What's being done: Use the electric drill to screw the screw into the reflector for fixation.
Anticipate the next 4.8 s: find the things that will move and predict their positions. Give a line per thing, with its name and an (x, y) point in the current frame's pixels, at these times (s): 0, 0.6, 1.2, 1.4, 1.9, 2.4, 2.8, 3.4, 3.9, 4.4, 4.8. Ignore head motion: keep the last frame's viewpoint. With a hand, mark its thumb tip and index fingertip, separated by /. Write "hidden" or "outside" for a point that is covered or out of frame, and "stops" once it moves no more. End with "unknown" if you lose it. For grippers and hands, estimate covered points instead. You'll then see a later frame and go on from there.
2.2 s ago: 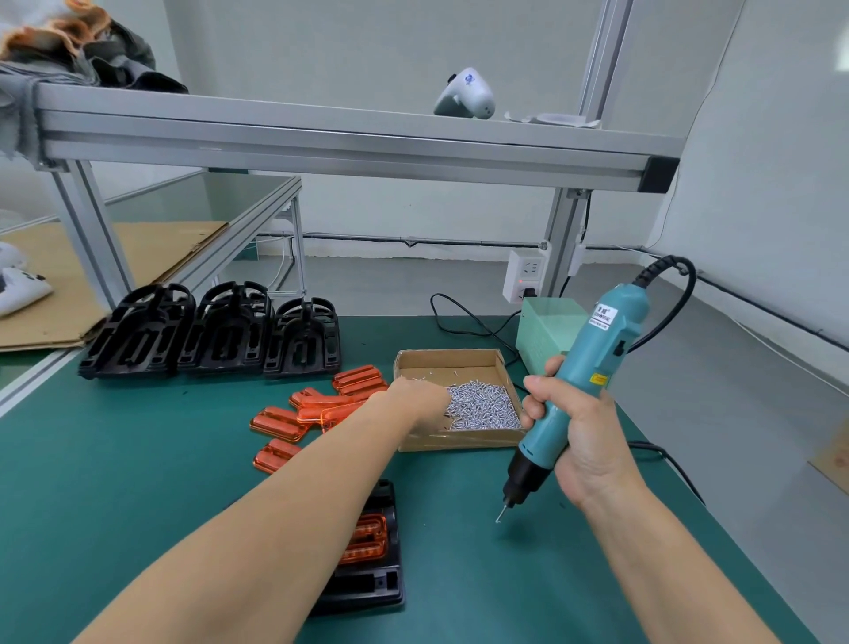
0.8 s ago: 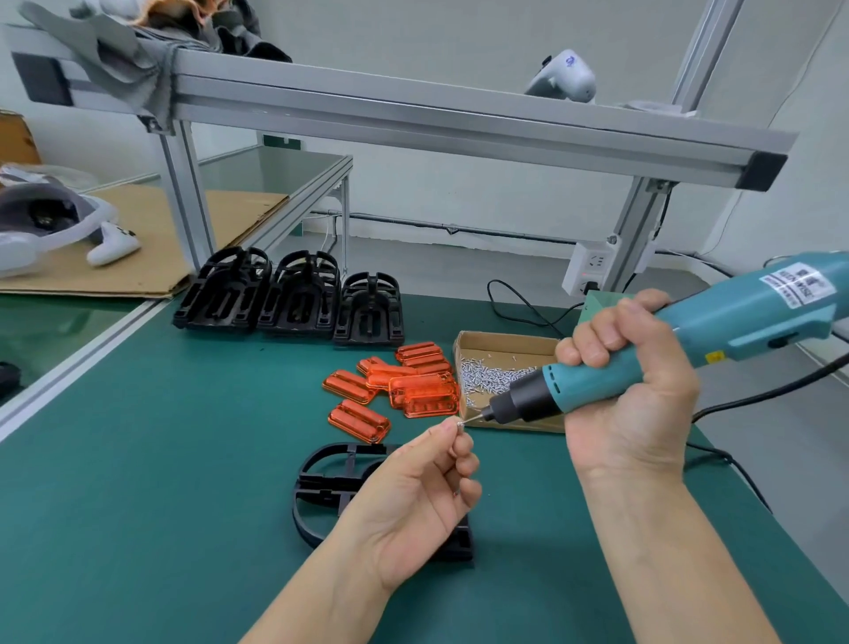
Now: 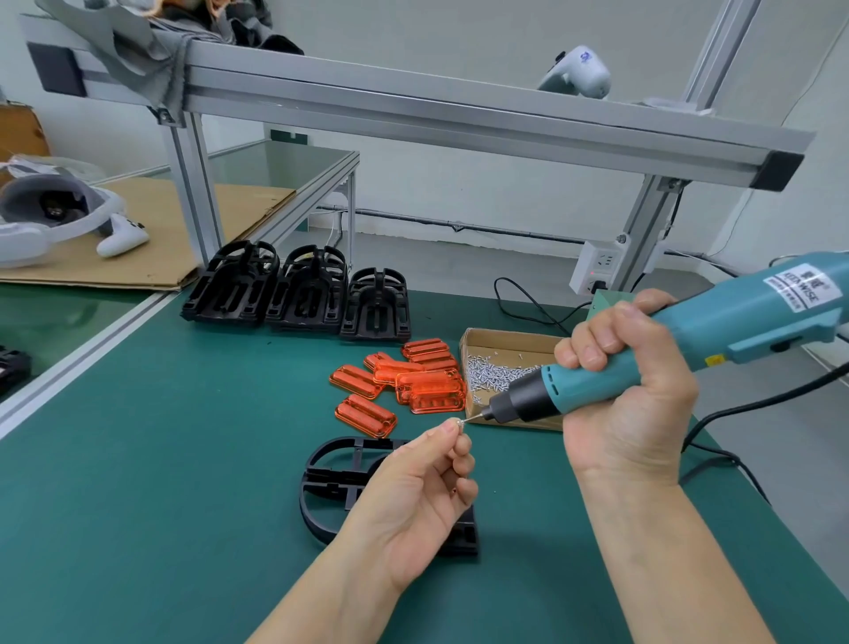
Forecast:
teal electric screwdriver: (677, 340) (664, 346) (642, 354) (629, 351) (560, 352) (518, 352) (521, 355) (508, 358) (505, 352) (550, 319) (705, 328)
black plastic pedal base: (369, 494) (369, 494) (369, 494) (369, 494) (385, 502) (383, 502) (380, 501) (382, 499) (379, 499) (390, 497) (415, 499)
small silver screw: (463, 422) (461, 423) (453, 425) (447, 436) (456, 482) (450, 489) (447, 489) (447, 491) (446, 490) hidden hidden
left hand: (465, 427)/(464, 431) (461, 430)/(464, 433) (450, 427)/(458, 434) (431, 421)/(429, 404) (452, 554)/(468, 486) (446, 544)/(467, 488) (446, 544)/(466, 488) (450, 546)/(466, 492) (449, 546)/(466, 489) (454, 544)/(464, 488) (477, 522)/(474, 483)
right hand: (604, 315)/(638, 313) (591, 321)/(623, 319) (575, 325)/(604, 324) (561, 331)/(589, 324) (493, 363)/(513, 349) (455, 370)/(470, 357) (459, 376)/(469, 351) (447, 393)/(460, 368) (445, 382)/(457, 358) (475, 352)/(494, 324) (625, 316)/(658, 309)

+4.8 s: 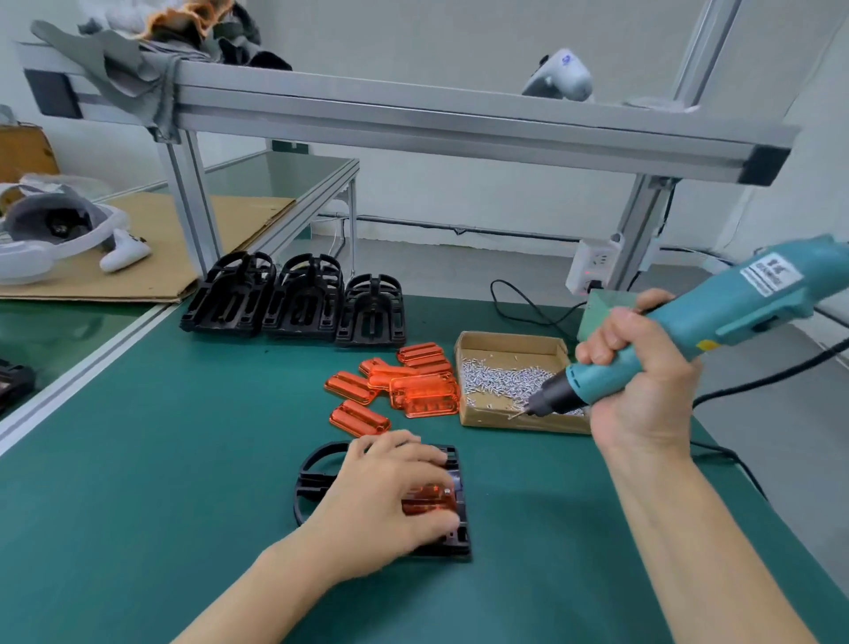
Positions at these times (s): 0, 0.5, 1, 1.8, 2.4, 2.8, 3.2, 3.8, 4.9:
teal electric screwdriver: (683, 327) (710, 370) (694, 374) (681, 380) (711, 385) (709, 370) (686, 365) (668, 363) (539, 355)
black plastic pedal base: (387, 502) (440, 499) (440, 499) (440, 499) (440, 499) (440, 499) (440, 499) (440, 499) (370, 511)
small silver screw: hidden hidden hidden hidden (496, 387) (456, 419) (445, 447) (441, 454) (395, 481)
left hand: (465, 524)/(465, 486) (499, 386)/(507, 392) (509, 404)/(514, 407) (502, 400)/(503, 400) (486, 392)/(502, 384) (454, 423)/(460, 419) (447, 458)/(453, 443) (443, 471)/(450, 452) (401, 577)/(404, 496)
right hand: (606, 316)/(637, 309) (633, 350)/(667, 347) (623, 355)/(657, 354) (608, 362)/(639, 360) (630, 364)/(665, 360) (630, 347)/(668, 340) (623, 336)/(655, 329) (595, 343)/(628, 331) (468, 366)/(489, 351)

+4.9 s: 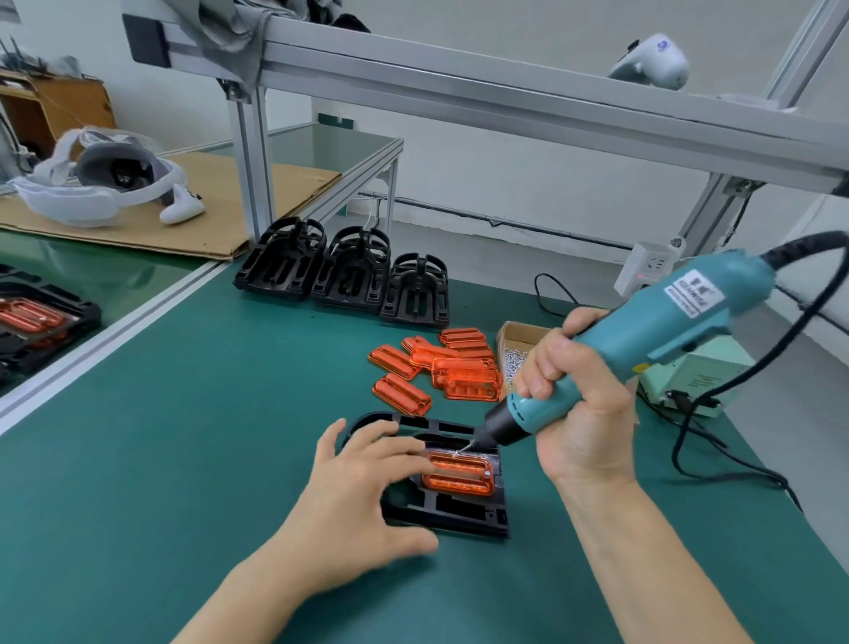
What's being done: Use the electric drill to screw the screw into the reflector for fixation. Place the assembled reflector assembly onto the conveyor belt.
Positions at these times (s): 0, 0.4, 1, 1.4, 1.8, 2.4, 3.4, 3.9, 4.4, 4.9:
teal electric screwdriver: (621, 345) (533, 337) (487, 328) (483, 327) (484, 328) (498, 332) (735, 461) (732, 520) (703, 522) (706, 515)
black plastic pedal base: (427, 478) (425, 477) (420, 476) (420, 474) (421, 475) (421, 478) (435, 480) (453, 482) (459, 484) (453, 490)
small silver screw: (456, 453) (429, 457) (421, 458) (420, 458) (421, 457) (421, 459) hidden hidden hidden hidden
left hand: (444, 547)/(447, 472) (433, 522)/(442, 476) (432, 516)/(443, 471) (431, 519)/(440, 477) (435, 519)/(441, 477) (443, 513)/(439, 478) (437, 519)/(434, 489) (438, 518)/(434, 494) (440, 523)/(436, 495) (442, 524)/(437, 488)
right hand: (539, 349)/(568, 336) (467, 347)/(489, 333) (433, 349)/(447, 335) (429, 353)/(441, 325) (426, 352)/(443, 345) (442, 352)/(456, 324) (699, 401)/(709, 429) (691, 453)/(730, 487) (691, 453)/(710, 490) (730, 469)/(725, 461)

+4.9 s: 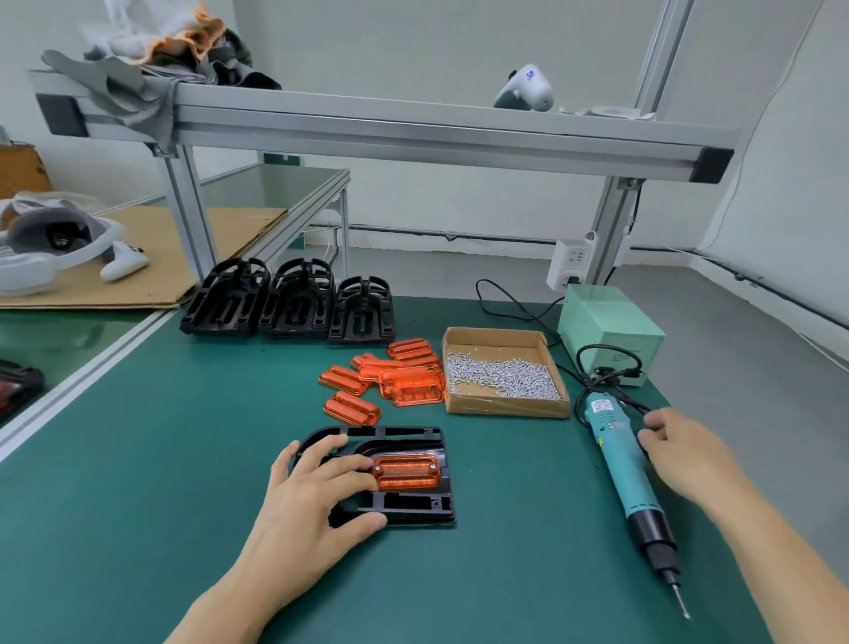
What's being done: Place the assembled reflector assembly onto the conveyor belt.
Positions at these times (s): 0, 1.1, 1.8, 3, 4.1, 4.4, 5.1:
black plastic pedal base: (377, 478) (398, 480) (308, 427) outside outside outside outside
orange reflector: (406, 471) (401, 474) (288, 434) outside outside outside outside
left hand: (385, 517)/(386, 487) (371, 509)/(372, 474) (226, 446)/(200, 412) outside outside outside outside
right hand: (647, 427)/(646, 421) (404, 439)/(394, 420) (313, 405)/(309, 383) outside outside outside outside

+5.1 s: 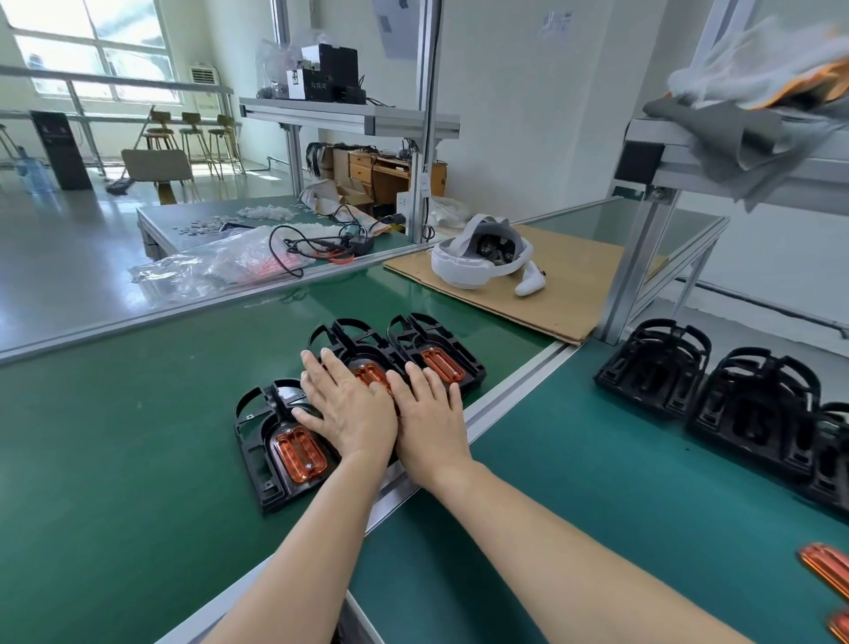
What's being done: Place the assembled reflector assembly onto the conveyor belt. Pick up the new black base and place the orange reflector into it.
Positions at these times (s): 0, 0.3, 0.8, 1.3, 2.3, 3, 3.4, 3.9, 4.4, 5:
black plastic pedal base: outside outside outside outside outside outside outside (794, 522) (677, 496) (709, 488)
black plastic pedal base: hidden hidden hidden hidden hidden outside outside (786, 545) (666, 516) (689, 529)
left hand: (364, 391)/(318, 349) (403, 395)/(376, 341) (597, 475)/(592, 409) (752, 502)/(772, 435) (834, 535)/(838, 501) outside outside (722, 533)/(757, 511) (623, 496)/(620, 465) (631, 494)/(634, 430)
right hand: (399, 411)/(393, 358) (446, 427)/(442, 374) (665, 472)/(649, 417) outside outside outside outside outside (694, 546)/(706, 512) (711, 558)/(743, 498)

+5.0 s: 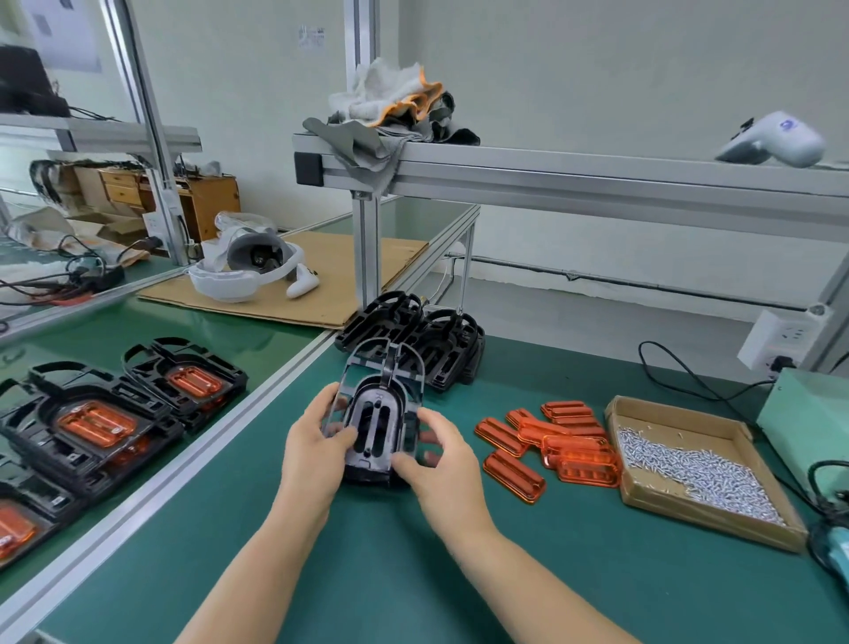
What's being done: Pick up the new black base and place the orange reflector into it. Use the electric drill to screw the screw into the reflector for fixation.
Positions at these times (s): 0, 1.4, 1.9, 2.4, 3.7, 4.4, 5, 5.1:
teal electric screwdriver: (837, 551) (837, 551) (837, 551) (837, 551) (837, 551) (837, 551) outside outside
black plastic pedal base: (378, 405) (586, 578) (592, 583) (592, 583) (579, 586) (570, 569) stops
orange reflector: (513, 475) (515, 473) (559, 418) (613, 469) (601, 571) (593, 566) stops
left hand: (347, 432)/(343, 382) (527, 482)/(535, 464) (567, 425)/(576, 402) (604, 483)/(612, 425) (606, 576)/(606, 525) (590, 555)/(591, 520) (676, 474)/(684, 479) (683, 484)/(691, 485)
right hand: (394, 454)/(410, 404) (573, 526)/(565, 516) (579, 469)/(571, 447) (636, 490)/(634, 463) (637, 581)/(627, 552) (725, 566)/(717, 533) outside outside

